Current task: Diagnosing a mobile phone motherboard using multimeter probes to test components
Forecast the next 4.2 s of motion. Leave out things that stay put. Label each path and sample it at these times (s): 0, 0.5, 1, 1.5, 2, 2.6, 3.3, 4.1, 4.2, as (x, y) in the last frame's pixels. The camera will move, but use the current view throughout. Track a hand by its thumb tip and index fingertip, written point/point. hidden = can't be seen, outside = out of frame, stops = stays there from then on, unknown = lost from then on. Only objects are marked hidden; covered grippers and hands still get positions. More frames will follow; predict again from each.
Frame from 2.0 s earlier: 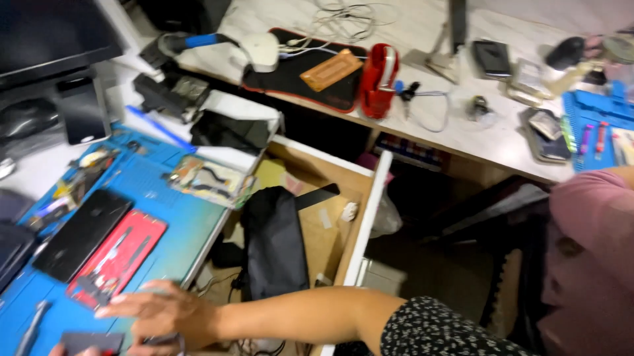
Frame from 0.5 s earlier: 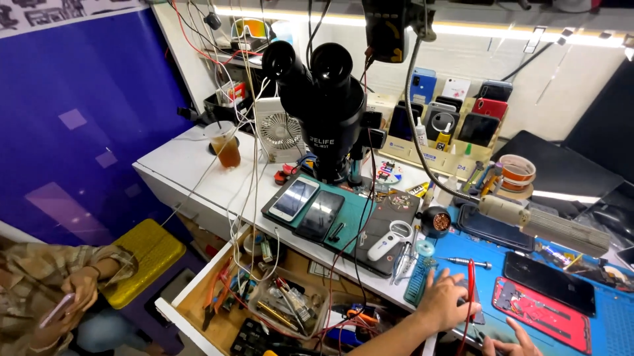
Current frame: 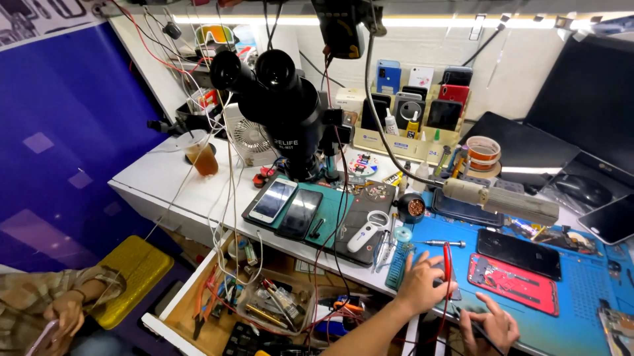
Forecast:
red test probe with lead: (447, 267) (447, 268) (447, 268) (448, 267) (458, 274) (463, 280) (466, 287) stops
black test probe with lead: (470, 318) (473, 327) (474, 326) (479, 322) (483, 313) (482, 305) stops
left hand: (457, 286)/(446, 289) (459, 286)/(447, 289) (460, 286)/(447, 288) (460, 285)/(450, 287) (464, 288)/(455, 287) (458, 293)/(456, 292) (442, 292)/(454, 286) (333, 35)/(345, 44) (331, 31)/(344, 40)
right hand: (464, 310)/(468, 318) (466, 312)/(470, 322) (465, 313)/(469, 321) (466, 304)/(473, 317) (460, 299)/(469, 307) (460, 294)/(465, 280) (460, 296)/(464, 287) stops

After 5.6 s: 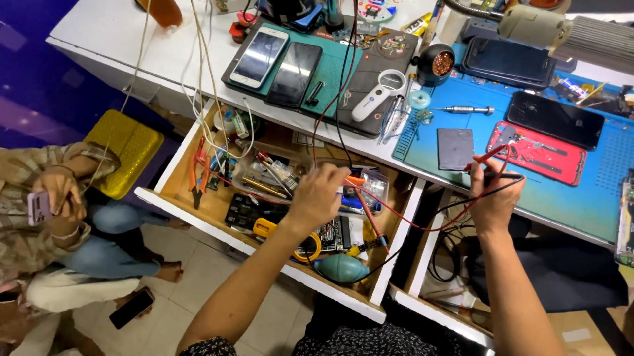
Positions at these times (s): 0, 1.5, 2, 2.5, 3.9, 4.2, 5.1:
pair of red and black multimeter leads: (332, 138) (291, 83) (196, 133) (143, 119) (276, 141) outside hidden
left hand: (338, 193)/(347, 171) (302, 88)/(311, 75) outside outside (267, 191)/(261, 168) (324, 13)/outside unknown

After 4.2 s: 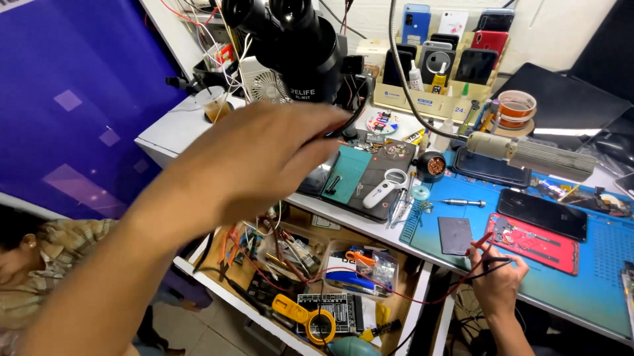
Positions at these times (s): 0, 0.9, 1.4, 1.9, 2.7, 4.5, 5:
black test probe with lead: (497, 259) (491, 251) (491, 256) (489, 258) (482, 257) (484, 253) (487, 255)
pair of red and black multimeter leads: (349, 119) hidden hidden hidden (416, 73) hidden hidden

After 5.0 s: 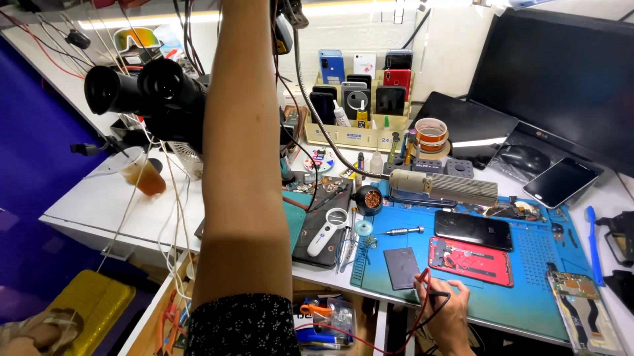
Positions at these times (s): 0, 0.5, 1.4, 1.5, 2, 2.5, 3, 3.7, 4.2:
pair of red and black multimeter leads: hidden (284, 132) (297, 177) (308, 203) (282, 187) (283, 194) (269, 234) (306, 276) (305, 300)

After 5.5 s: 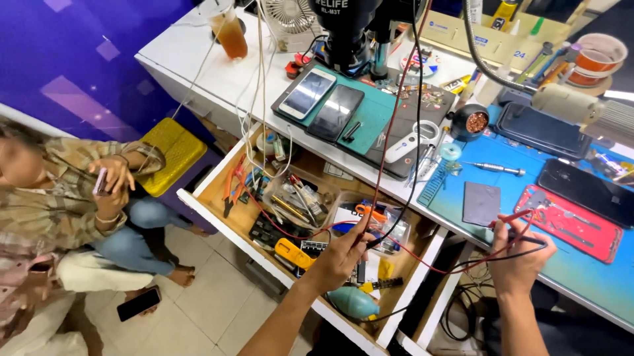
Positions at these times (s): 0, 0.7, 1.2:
pair of red and black multimeter leads: (388, 198) (381, 183) (405, 188)
left hand: (364, 243)/(367, 212) (366, 242)/(368, 215) (391, 229)/(413, 217)

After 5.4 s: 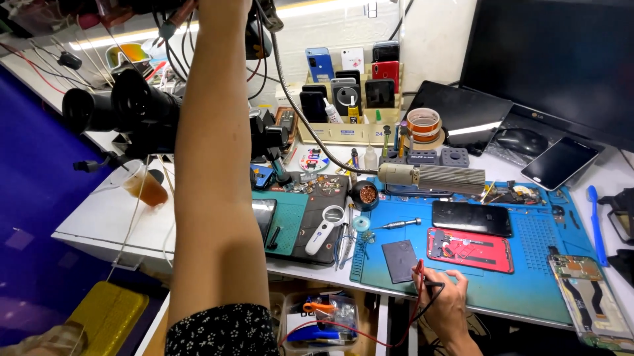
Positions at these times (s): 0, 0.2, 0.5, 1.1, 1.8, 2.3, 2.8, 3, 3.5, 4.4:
pair of red and black multimeter leads: hidden (189, 47) (205, 61) (240, 72) stops
black and yellow multimeter: (258, 35) (215, 16) (222, 22) (230, 23) (231, 27) hidden hidden hidden (236, 44) (236, 44)

